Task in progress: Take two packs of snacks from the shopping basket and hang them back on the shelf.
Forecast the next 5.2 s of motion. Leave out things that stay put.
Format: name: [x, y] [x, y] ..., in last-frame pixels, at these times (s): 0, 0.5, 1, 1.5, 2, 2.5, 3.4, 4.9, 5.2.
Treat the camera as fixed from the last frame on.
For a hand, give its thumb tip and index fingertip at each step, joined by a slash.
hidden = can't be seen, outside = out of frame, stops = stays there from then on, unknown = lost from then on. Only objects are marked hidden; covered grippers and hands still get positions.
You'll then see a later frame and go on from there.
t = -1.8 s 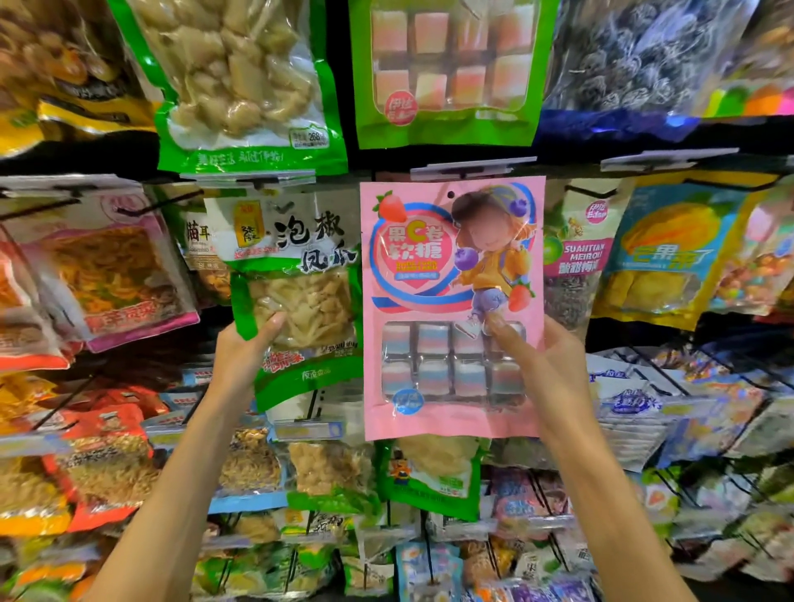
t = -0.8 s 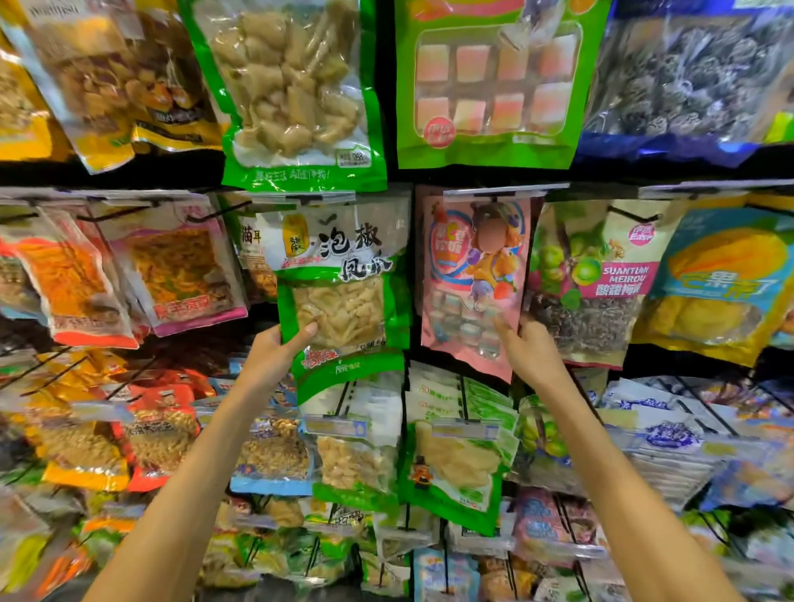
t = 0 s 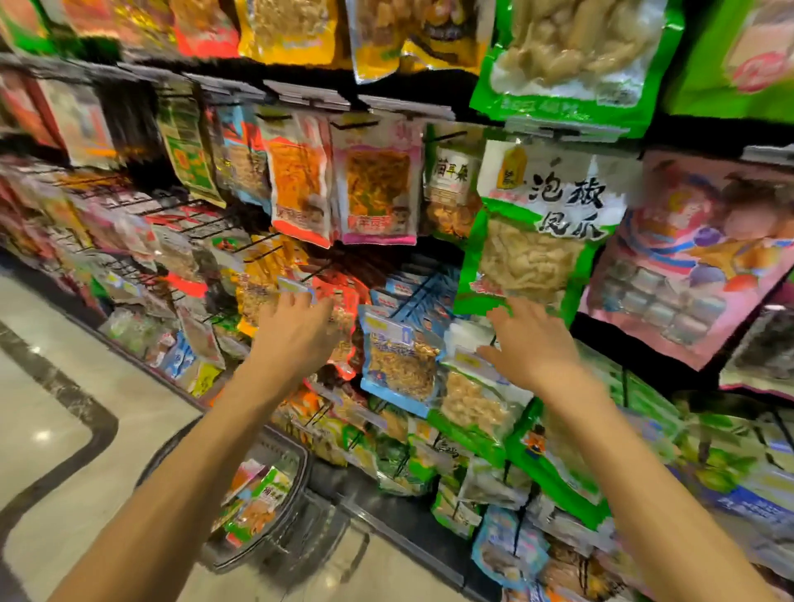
pink and white spicy snack pack: [244, 478] [244, 478] [244, 478] [244, 478] [244, 478] [244, 478] [228, 491] [79, 260] [75, 255]
green cat-ear crisps pack: [258, 506] [258, 506] [258, 506] [258, 506] [258, 506] [258, 506] [261, 500] [104, 262] [90, 263]
left hand: [343, 330]/[328, 297] [16, 405]/[7, 369] outside [56, 367]/[56, 354] [132, 416]/[137, 409] [183, 467]/[182, 466] [218, 491]/[219, 488] [32, 260]/[36, 258] [22, 254]/[23, 253]
right hand: [478, 343]/[491, 312] [208, 364]/[233, 330] [129, 370]/[159, 345] [158, 369]/[182, 356] [193, 434]/[209, 434] [223, 501]/[238, 498] [252, 513]/[261, 520] [98, 289]/[93, 287] [83, 289]/[82, 286]

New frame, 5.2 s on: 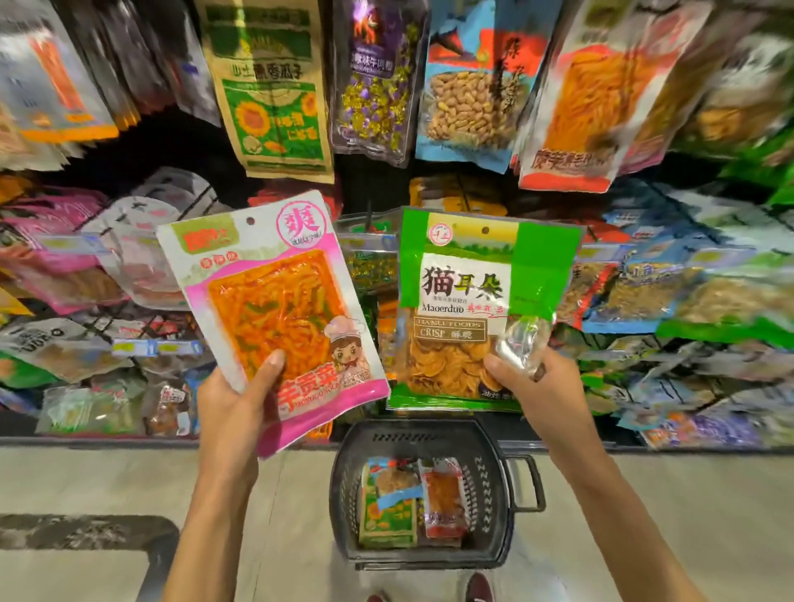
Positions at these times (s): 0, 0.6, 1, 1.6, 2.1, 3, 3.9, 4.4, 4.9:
pink and white spicy snack pack: [278, 320] [523, 298] [730, 301] [781, 185] outside [787, 118] [718, 105] [720, 105] [737, 95]
green cat-ear crisps pack: [479, 313] [758, 330] outside outside outside outside outside outside outside
left hand: [284, 351]/[281, 348] [516, 327]/[505, 325] [713, 328]/[698, 334] [759, 209]/[745, 207] [774, 152]/[755, 155] [762, 140]/[747, 143] [700, 121]/[689, 125] [708, 119]/[661, 153] [680, 135]/[678, 133]
right hand: [485, 354]/[489, 351] [741, 380]/[764, 371] outside outside outside outside outside outside outside

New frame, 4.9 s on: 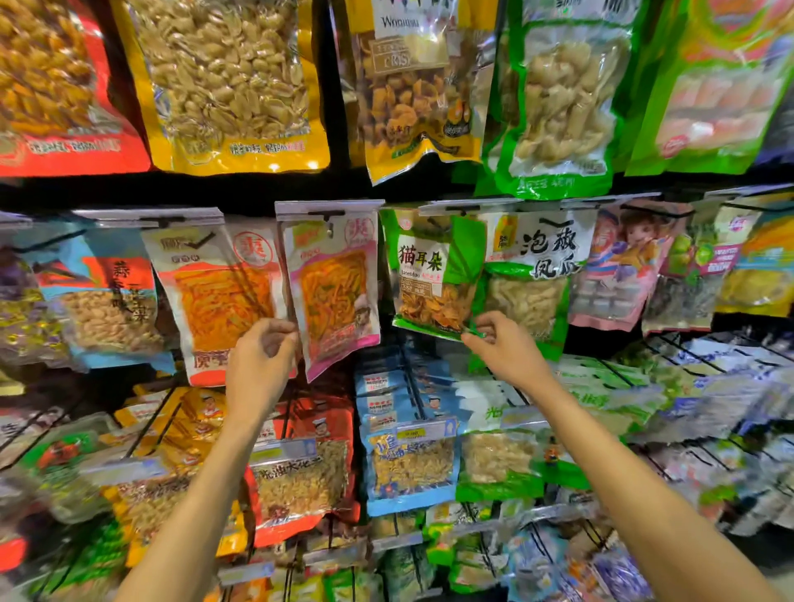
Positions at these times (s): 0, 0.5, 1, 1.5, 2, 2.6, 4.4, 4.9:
left hand: [293, 333]/[295, 330] [286, 408]/[282, 360] outside/[159, 558] outside outside outside outside outside
right hand: [461, 335]/[476, 322] [457, 410]/[468, 368] outside/[398, 529] outside outside outside outside outside

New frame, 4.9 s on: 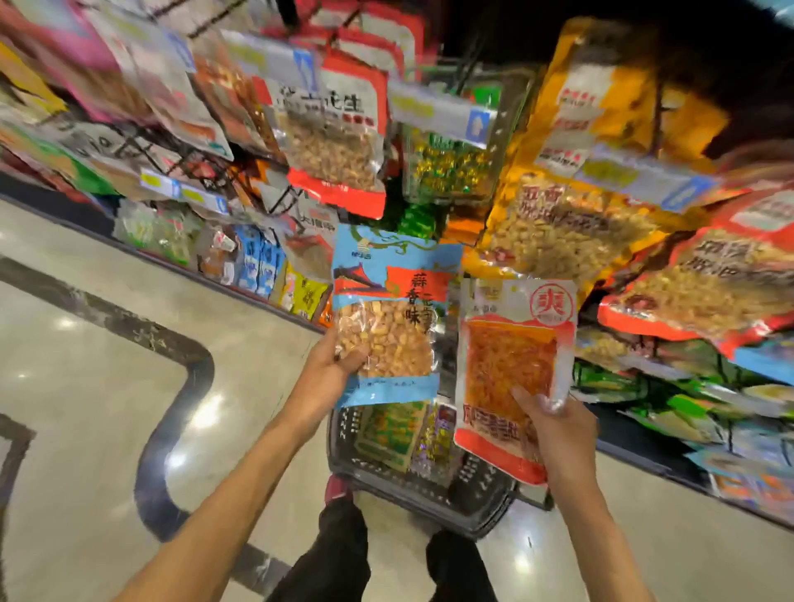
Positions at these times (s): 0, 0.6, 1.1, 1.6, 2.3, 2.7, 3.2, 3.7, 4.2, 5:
blue peanut pack: [391, 317] [369, 88] outside outside outside outside outside outside outside outside
red and white konjac snack pack: [514, 376] [781, 172] outside hidden hidden outside outside outside outside outside
left hand: [367, 344]/[368, 321] [321, 151]/[335, 135] [359, 50]/[379, 32] outside outside outside outside outside outside outside
right hand: [515, 383]/[521, 383] outside outside unknown

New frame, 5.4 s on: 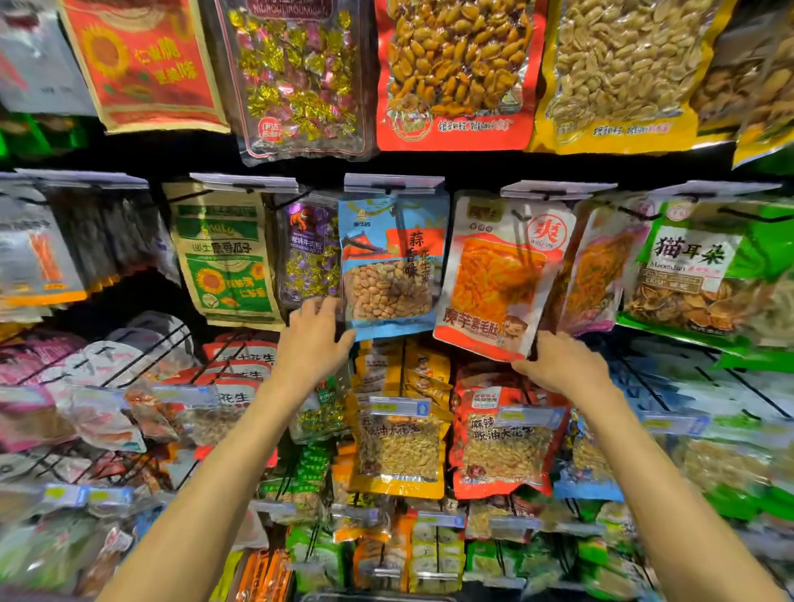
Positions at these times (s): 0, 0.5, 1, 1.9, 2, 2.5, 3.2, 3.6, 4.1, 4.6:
clear purple-label beef candy box: hidden hidden outside outside outside outside outside outside [323, 563] [265, 519]
left hand: [355, 329]/[338, 309] [302, 362]/[292, 328] [252, 495]/[248, 464] outside outside outside outside outside outside outside
right hand: [508, 360]/[538, 348] [445, 374]/[469, 337] [361, 516]/[384, 471] outside outside outside outside outside outside/[353, 576] [259, 576]/[304, 518]

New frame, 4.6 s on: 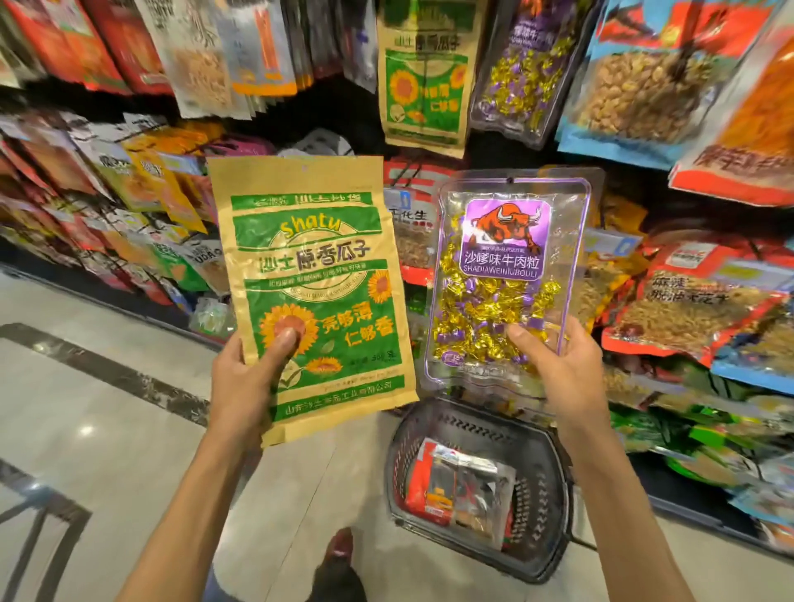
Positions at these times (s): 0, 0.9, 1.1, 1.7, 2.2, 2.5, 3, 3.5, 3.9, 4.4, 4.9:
tan and green sunflower seed bag: [316, 295] [339, 102] [362, 92] [370, 90] [383, 83] [399, 74] [400, 67] [400, 70] [402, 55] stops
clear purple-label beef candy box: [506, 288] [455, 132] [466, 112] [468, 97] [492, 78] [499, 56] [508, 68] [530, 53] [523, 56] stops
left hand: [293, 335]/[292, 329] [299, 129]/[305, 125] [325, 118]/[327, 108] [335, 107]/[342, 100] [355, 93]/[360, 94] [377, 80]/[378, 82] [383, 83]/[379, 79] [375, 100]/[373, 105] [353, 137]/[353, 117] [344, 206]/[350, 172] [426, 311]/[428, 283]
right hand: [512, 322]/[537, 297] [456, 167]/[478, 171] [464, 142]/[496, 152] [481, 131]/[499, 127] [500, 101]/[532, 95] [513, 86]/[533, 83] [521, 90]/[545, 96] [527, 111]/[535, 140] [506, 184]/[544, 171] [474, 249]/[512, 211] [520, 385]/[551, 362]

